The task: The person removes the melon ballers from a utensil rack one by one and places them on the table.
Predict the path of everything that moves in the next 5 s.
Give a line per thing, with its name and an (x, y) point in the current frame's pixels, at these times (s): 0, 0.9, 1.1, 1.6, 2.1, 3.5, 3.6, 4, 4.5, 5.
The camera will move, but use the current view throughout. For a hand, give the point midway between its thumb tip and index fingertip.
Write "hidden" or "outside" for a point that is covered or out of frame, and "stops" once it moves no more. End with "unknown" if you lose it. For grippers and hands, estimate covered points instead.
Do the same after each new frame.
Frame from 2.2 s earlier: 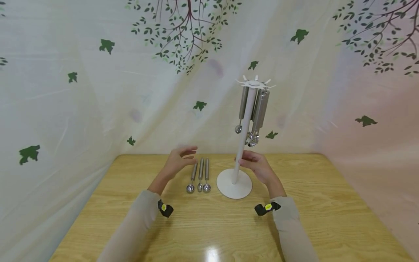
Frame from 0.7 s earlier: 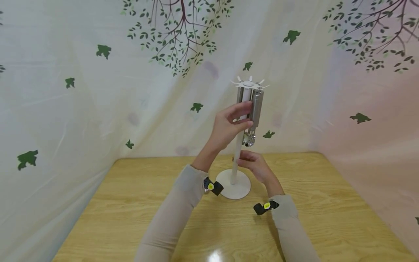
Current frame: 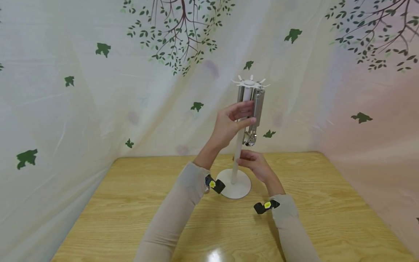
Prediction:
small steel melon baller: (254, 117) (253, 119) (254, 120) (252, 120) (252, 120) (232, 134) (225, 137) (203, 148) (183, 163) (178, 171)
left hand: (254, 112) (253, 113) (253, 114) (253, 114) (253, 114) (232, 128) (226, 131) (203, 141) (183, 156) (179, 164)

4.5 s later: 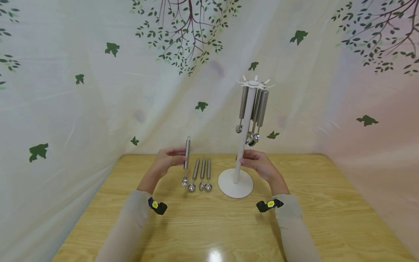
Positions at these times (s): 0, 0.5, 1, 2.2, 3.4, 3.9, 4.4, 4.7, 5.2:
small steel melon baller: (187, 161) (182, 168) (182, 172) (186, 172) stops
left hand: (187, 154) (183, 162) (182, 165) (187, 167) (186, 169) (186, 169) (186, 169) (186, 169) (185, 160)

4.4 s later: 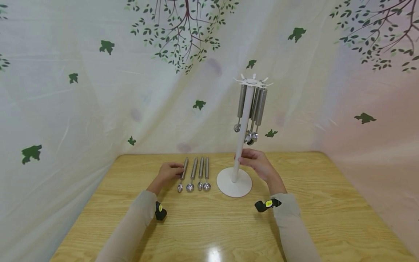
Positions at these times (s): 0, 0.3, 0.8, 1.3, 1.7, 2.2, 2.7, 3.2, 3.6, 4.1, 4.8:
medium steel melon baller: (260, 114) (260, 114) (260, 114) (260, 114) (260, 114) (249, 117) (247, 117) stops
left hand: (184, 168) (184, 168) (183, 159) (206, 132) (234, 117) (245, 113) stops

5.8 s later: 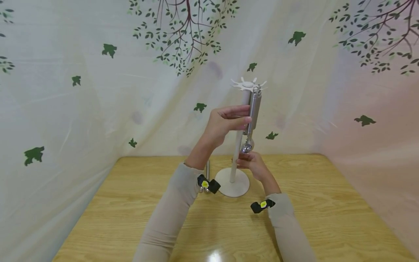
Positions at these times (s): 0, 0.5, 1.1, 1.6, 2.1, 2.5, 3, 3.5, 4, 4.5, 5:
medium steel melon baller: (251, 122) (248, 124) (223, 138) (202, 150) (181, 162) (172, 170) (170, 174) (175, 176) (180, 177) stops
left hand: (249, 114) (245, 116) (222, 130) (201, 143) (180, 155) (173, 161) (173, 165) (176, 168) (181, 170) stops

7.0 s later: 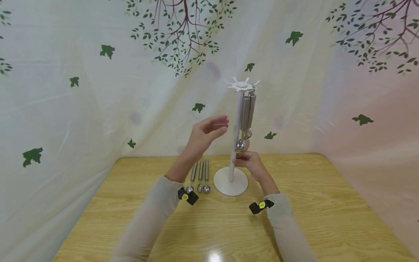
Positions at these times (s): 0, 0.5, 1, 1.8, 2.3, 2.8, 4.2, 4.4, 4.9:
large steel melon baller: (244, 122) (241, 124) (242, 124) (242, 124) (243, 127) (244, 126) (224, 132) (218, 133) (190, 150)
left hand: (226, 123) (242, 117) (244, 119) (244, 120) (243, 122) (245, 120) (228, 125) (223, 126) (192, 145)

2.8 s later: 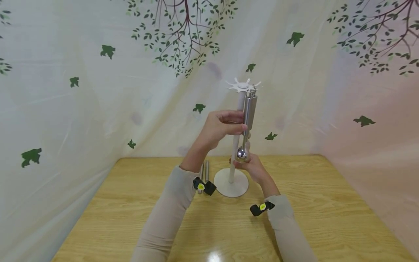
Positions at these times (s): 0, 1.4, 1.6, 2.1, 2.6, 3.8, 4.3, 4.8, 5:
large steel melon baller: (246, 127) (229, 133) (223, 134) (192, 151) (178, 160) (164, 172) (164, 174) stops
left hand: (246, 121) (229, 125) (224, 127) (193, 146) (179, 154) (166, 163) (165, 165) stops

